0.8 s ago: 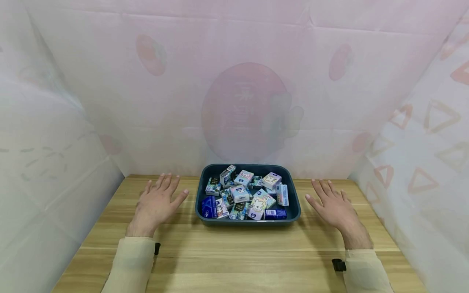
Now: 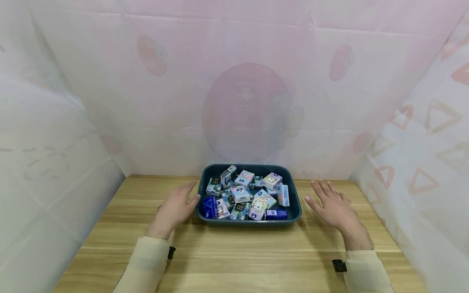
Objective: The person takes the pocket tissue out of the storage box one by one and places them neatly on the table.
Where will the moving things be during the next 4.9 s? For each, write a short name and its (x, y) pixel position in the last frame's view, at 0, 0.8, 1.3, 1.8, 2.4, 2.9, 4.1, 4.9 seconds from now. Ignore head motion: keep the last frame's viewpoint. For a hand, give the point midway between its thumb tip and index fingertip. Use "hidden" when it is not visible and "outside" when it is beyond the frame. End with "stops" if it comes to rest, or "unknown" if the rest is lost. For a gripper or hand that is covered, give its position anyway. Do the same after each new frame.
dark blue tissue pack: (276, 215) (276, 215) (276, 215) (276, 215) (276, 215) (276, 215) (273, 214) (288, 189)

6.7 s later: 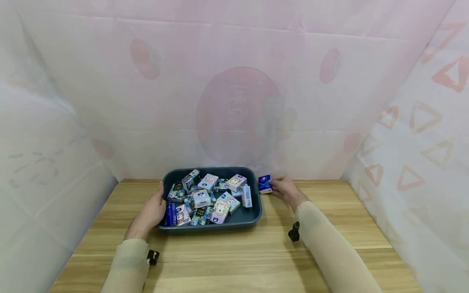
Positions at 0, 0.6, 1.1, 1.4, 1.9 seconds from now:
right hand: (265, 181) (264, 173) (248, 171) (235, 176) (219, 190)

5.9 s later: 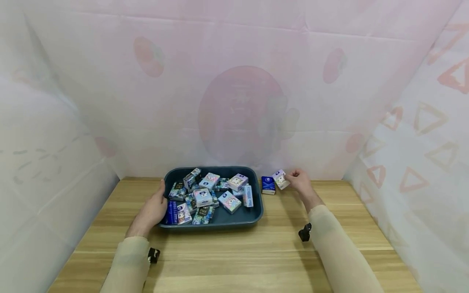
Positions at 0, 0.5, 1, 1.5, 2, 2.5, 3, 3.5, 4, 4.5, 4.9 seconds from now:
right hand: (280, 178) (281, 178) (281, 182) (280, 185) (280, 185) (274, 178) (256, 176) (237, 182) (225, 191) (220, 198) (220, 203)

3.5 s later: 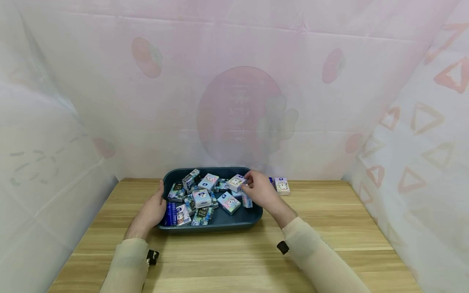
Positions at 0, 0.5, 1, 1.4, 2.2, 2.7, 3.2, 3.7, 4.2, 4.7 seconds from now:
light blue cartoon tissue pack: (229, 203) (229, 203) (226, 201) (225, 200) (227, 199) (229, 194) (241, 183) (255, 178) (271, 174) (284, 175)
right hand: (236, 183) (224, 191) (219, 199) (219, 203) (220, 202) (223, 196) (235, 187) (251, 179) (266, 175) (279, 176)

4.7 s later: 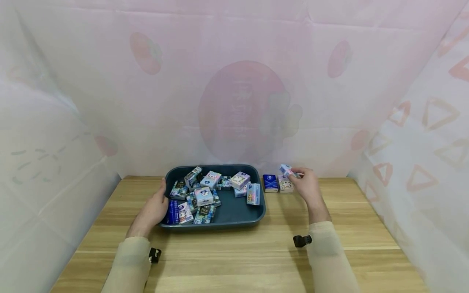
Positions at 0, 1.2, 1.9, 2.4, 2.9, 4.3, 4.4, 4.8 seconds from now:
light blue cartoon tissue pack: (288, 173) (300, 181) stops
right hand: (283, 173) (295, 183) (292, 186) (294, 181) (281, 171) (223, 193) (221, 194) (211, 203)

